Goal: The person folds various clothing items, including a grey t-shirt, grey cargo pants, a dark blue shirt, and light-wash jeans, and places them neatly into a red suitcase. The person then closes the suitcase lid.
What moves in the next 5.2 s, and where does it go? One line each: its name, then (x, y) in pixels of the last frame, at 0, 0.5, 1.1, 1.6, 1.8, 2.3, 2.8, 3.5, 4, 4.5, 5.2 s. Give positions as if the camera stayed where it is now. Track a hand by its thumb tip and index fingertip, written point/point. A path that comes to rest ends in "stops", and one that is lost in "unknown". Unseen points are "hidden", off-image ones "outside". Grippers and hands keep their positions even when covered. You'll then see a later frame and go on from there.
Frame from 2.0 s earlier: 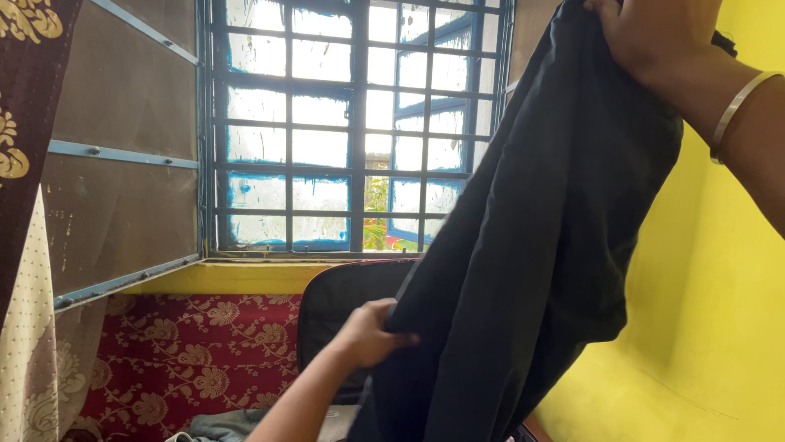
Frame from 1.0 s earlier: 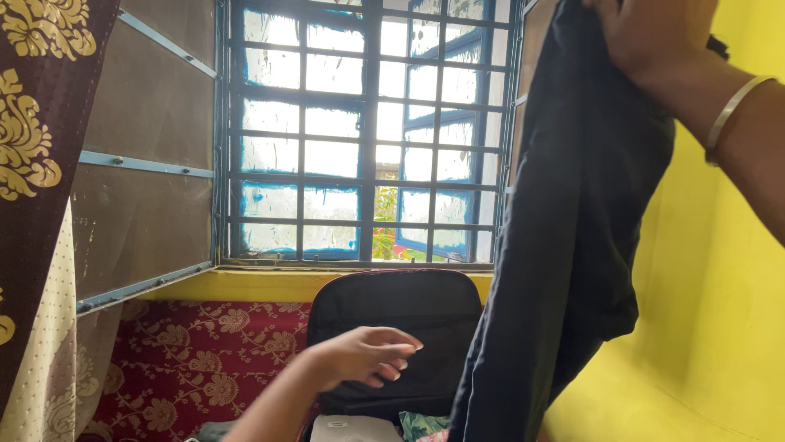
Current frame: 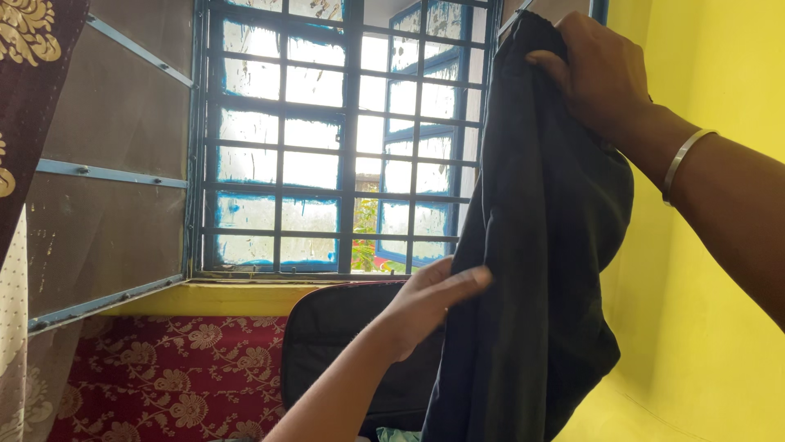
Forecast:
dark navy blue pants: (534, 252) (549, 257) (427, 348) (357, 441) outside outside outside outside outside (278, 430) (287, 439)
left hand: (480, 275)/(483, 276) (462, 426)/(454, 405) (288, 307)/(284, 322) (248, 394)/(240, 405) (296, 412)/(287, 417) (338, 431)/(331, 430) outside outside (124, 429)/(125, 435) (127, 395)/(136, 405) (89, 413)/(81, 397)
right hand: (536, 57)/(565, 42) (553, 58)/(585, 41) (576, 209)/(604, 207) (494, 396)/(518, 393) (513, 406)/(536, 405) (477, 407)/(481, 410) (350, 418)/(349, 418) (364, 417)/(363, 409) (251, 419)/(248, 414) (137, 399)/(133, 396) (191, 424)/(190, 414)

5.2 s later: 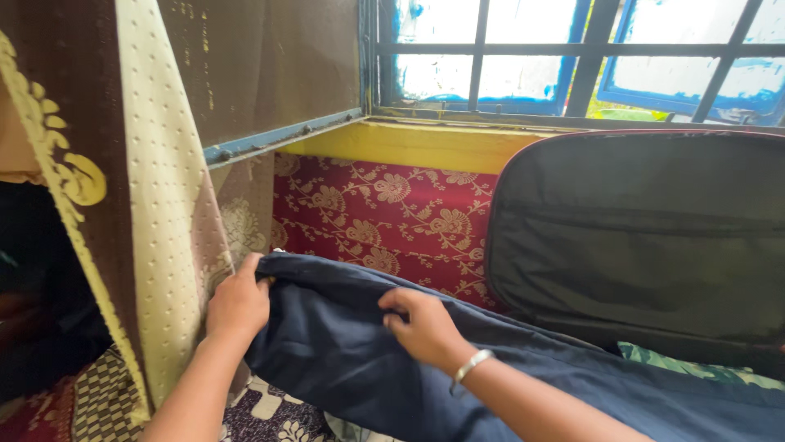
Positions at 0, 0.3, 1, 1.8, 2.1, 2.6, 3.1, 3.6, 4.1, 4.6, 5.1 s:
dark navy blue pants: (503, 362) (500, 380) (485, 351) (463, 375) (483, 383) (562, 414) (619, 402) (625, 407) (652, 429) (774, 429) outside
left hand: (270, 280)/(260, 260) (291, 279)/(293, 284) (288, 285)/(297, 302) (259, 283)/(258, 287) (293, 270)/(293, 262) (483, 361)/(462, 325) (423, 392)/(405, 390) (407, 380)/(416, 390) (465, 322)/(464, 330) (614, 382)/(600, 348) (546, 428)/(498, 391)
right hand: (383, 323)/(379, 306) (387, 347)/(402, 315) (316, 266)/(323, 268) (334, 319)/(361, 288) (370, 295)/(368, 300) (454, 307)/(459, 326) (498, 352)/(505, 326) (509, 357)/(520, 333) (523, 345)/(499, 347) (646, 366)/(665, 388) (632, 422)/(658, 387)

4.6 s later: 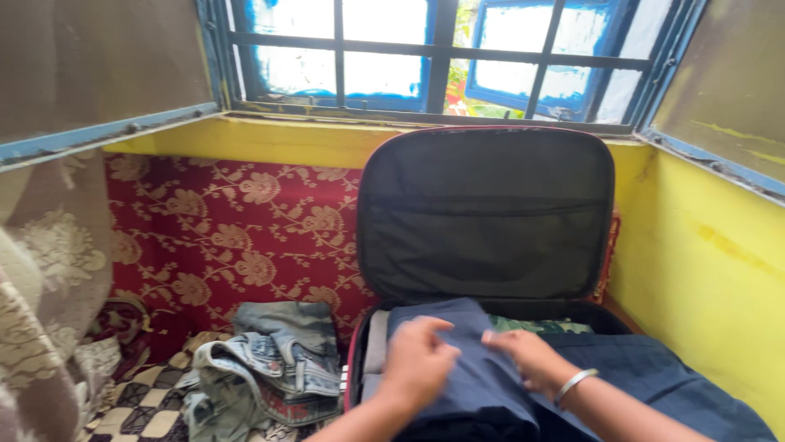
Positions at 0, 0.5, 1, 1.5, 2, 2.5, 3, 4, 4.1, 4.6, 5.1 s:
dark navy blue pants: (570, 362) (570, 376) (572, 383) (596, 371) (611, 370) (609, 391) (605, 381) (639, 395) (637, 388) (621, 370) (616, 390)
left hand: (456, 350)/(447, 322) (411, 402)/(373, 376) (446, 358)/(446, 355) outside/(620, 400) (514, 361)/(495, 373) (547, 413)/(526, 404) (561, 397)/(536, 384) (656, 358)/(635, 317) (646, 364)/(627, 319) outside/(588, 378) outside/(589, 400)
right hand: (491, 328)/(509, 344) (481, 379)/(502, 344) (474, 353)/(462, 346) (588, 319)/(584, 350) (580, 379)/(594, 363) (613, 383)/(624, 377) (601, 388)/(619, 364) (660, 306)/(623, 343) (655, 325)/(631, 342) (611, 368)/(604, 325) (599, 373)/(592, 337)

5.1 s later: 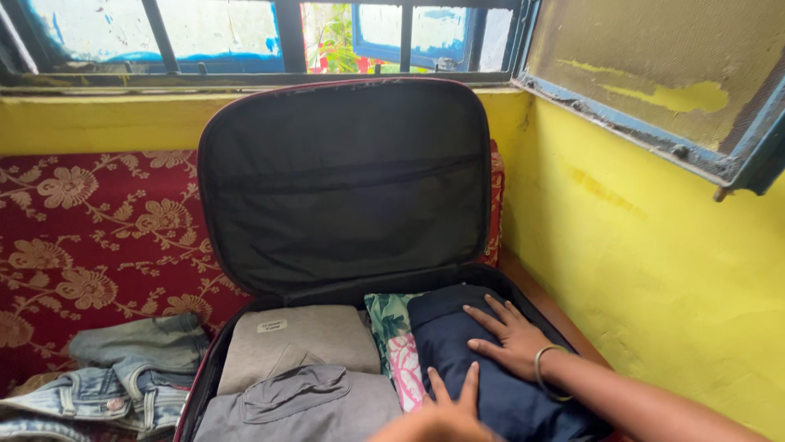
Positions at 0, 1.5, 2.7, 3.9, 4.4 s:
dark navy blue pants: (485, 362) (496, 374) (474, 364) (463, 361) (463, 361)
left hand: (492, 433)/(470, 372) (481, 439)/(442, 330) (525, 412)/(463, 333) (454, 410)/(435, 327) outside
right hand: (472, 347)/(467, 308) (486, 359)/(479, 304) (477, 350)/(471, 313) (444, 337)/(442, 285) (101, 399)/(111, 305)

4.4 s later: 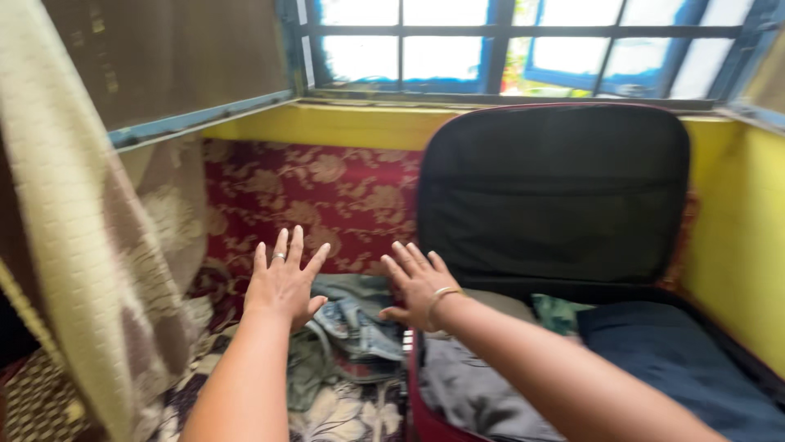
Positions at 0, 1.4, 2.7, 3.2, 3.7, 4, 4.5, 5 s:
light-wash jeans: (343, 334) (313, 341) hidden hidden hidden hidden hidden hidden
left hand: (325, 300)/(326, 241) (219, 290)/(225, 288) unknown
right hand: (382, 316)/(387, 255) (388, 276)/(391, 261) unknown

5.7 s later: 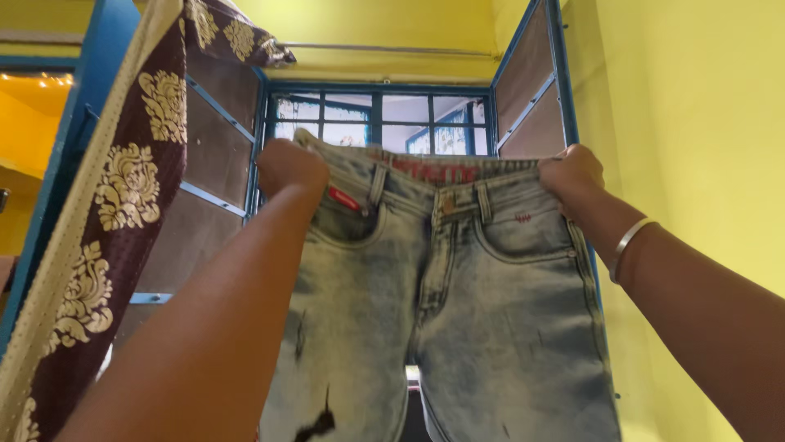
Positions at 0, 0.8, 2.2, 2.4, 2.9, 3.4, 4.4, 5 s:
light-wash jeans: (435, 301) (432, 297) (465, 327) (459, 330) (496, 317) (472, 344) (455, 374) (485, 330)
left hand: (313, 146)/(298, 154) (441, 166)/(432, 172) (458, 185)/(464, 189) (463, 188)/(448, 171) (468, 290)/(446, 272) (427, 277)/(407, 297) (443, 273)/(441, 272) (458, 349)/(435, 359)
right hand: (546, 165)/(556, 166) (440, 125)/(440, 132) (449, 131)/(471, 168) (443, 125)/(448, 168) (455, 144)/(496, 162) (519, 186)/(556, 225) (463, 284)/(464, 274) (511, 189)/(490, 177)

